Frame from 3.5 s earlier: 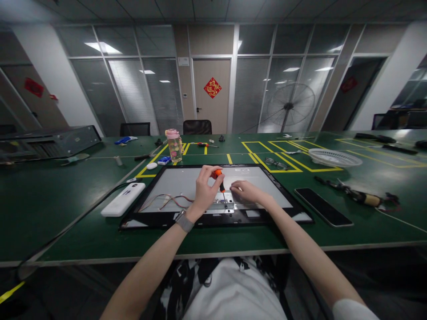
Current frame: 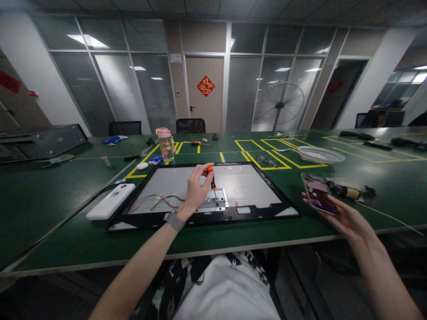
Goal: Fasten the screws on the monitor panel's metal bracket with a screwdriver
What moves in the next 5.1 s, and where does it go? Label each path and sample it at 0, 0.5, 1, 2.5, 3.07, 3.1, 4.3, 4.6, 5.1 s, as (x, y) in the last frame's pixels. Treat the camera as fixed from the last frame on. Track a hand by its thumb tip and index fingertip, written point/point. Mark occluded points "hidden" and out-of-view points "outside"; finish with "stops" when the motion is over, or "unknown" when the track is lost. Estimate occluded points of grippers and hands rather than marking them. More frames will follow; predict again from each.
smartphone: (320, 195) (317, 195) (320, 197) (322, 198) (320, 198) (320, 198) (309, 199) (309, 198) (306, 195)
right hand: (325, 196)/(314, 190) (313, 205)/(311, 190) (320, 201)/(314, 191) (332, 194)/(313, 185) (329, 197)/(315, 189) (329, 197)/(316, 190) (315, 191)/(307, 195) (305, 196)/(318, 191) (306, 203)/(318, 189)

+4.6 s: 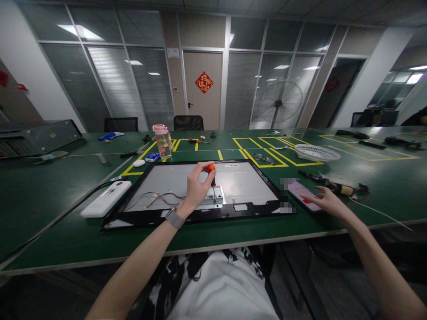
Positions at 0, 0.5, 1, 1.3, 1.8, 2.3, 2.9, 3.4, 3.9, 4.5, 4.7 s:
left hand: (214, 171)/(214, 164) (213, 171)/(215, 165) (215, 170)/(217, 164) (223, 175)/(225, 167) (238, 219)/(246, 224) (244, 229)/(240, 229) (245, 230)/(242, 230) (245, 230)/(241, 230) (245, 230)/(241, 230) (228, 183)/(236, 172) (222, 173)/(225, 162)
right hand: (301, 194)/(313, 188) (301, 200)/(314, 186) (302, 200)/(311, 192) (249, 186)/(245, 171) (223, 181)/(220, 166) (220, 179)/(216, 166) (217, 177)/(214, 170) (214, 171)/(206, 165) (215, 175)/(210, 169) (219, 173)/(220, 165) (220, 175)/(224, 164)

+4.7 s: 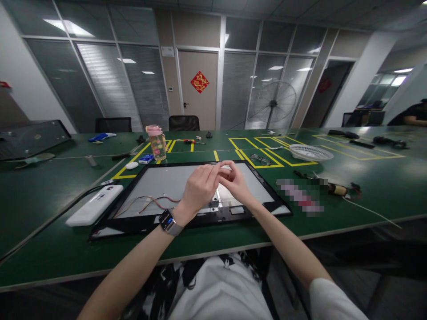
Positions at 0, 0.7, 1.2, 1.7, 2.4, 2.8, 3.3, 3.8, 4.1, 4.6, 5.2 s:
smartphone: (299, 196) (295, 192) (300, 191) (301, 191) (292, 191) (289, 189) (294, 196) stops
left hand: (218, 176)/(221, 164) (217, 179)/(223, 167) (218, 180)/(224, 169) (216, 180)/(224, 169) (225, 187)/(231, 179) (226, 187)/(232, 178) (215, 182)/(222, 169) (232, 211)/(239, 208) (236, 219)/(237, 217) (241, 227)/(240, 226) (243, 233)/(242, 233)
right hand: (216, 178)/(219, 166) (294, 199)/(306, 187) (300, 201)/(308, 192) (298, 200)/(310, 194) (290, 196)/(305, 193) (282, 189)/(289, 183) (213, 193)/(211, 172) (213, 180)/(210, 167) (213, 172)/(208, 166) (207, 176)/(206, 172) (211, 175)/(205, 169)

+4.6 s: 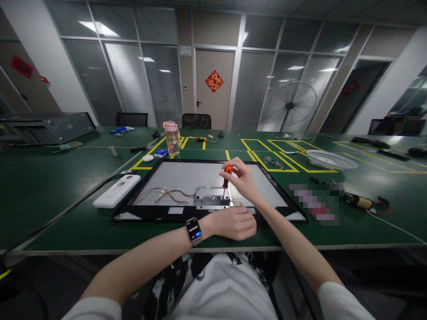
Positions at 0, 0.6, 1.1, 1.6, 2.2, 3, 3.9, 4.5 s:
left hand: (252, 227)/(250, 226) (254, 234)/(252, 233) (254, 235)/(253, 233) (243, 206)/(250, 203) (223, 168)/(229, 164) (221, 166)/(227, 165) (219, 169)/(223, 165) (217, 168)/(223, 165)
right hand: (222, 173)/(221, 169) (225, 173)/(220, 166) (229, 169)/(222, 166) (227, 172)/(224, 164) (230, 178)/(225, 178) (230, 185)/(224, 179) (231, 187)/(223, 185) (232, 188)/(223, 185)

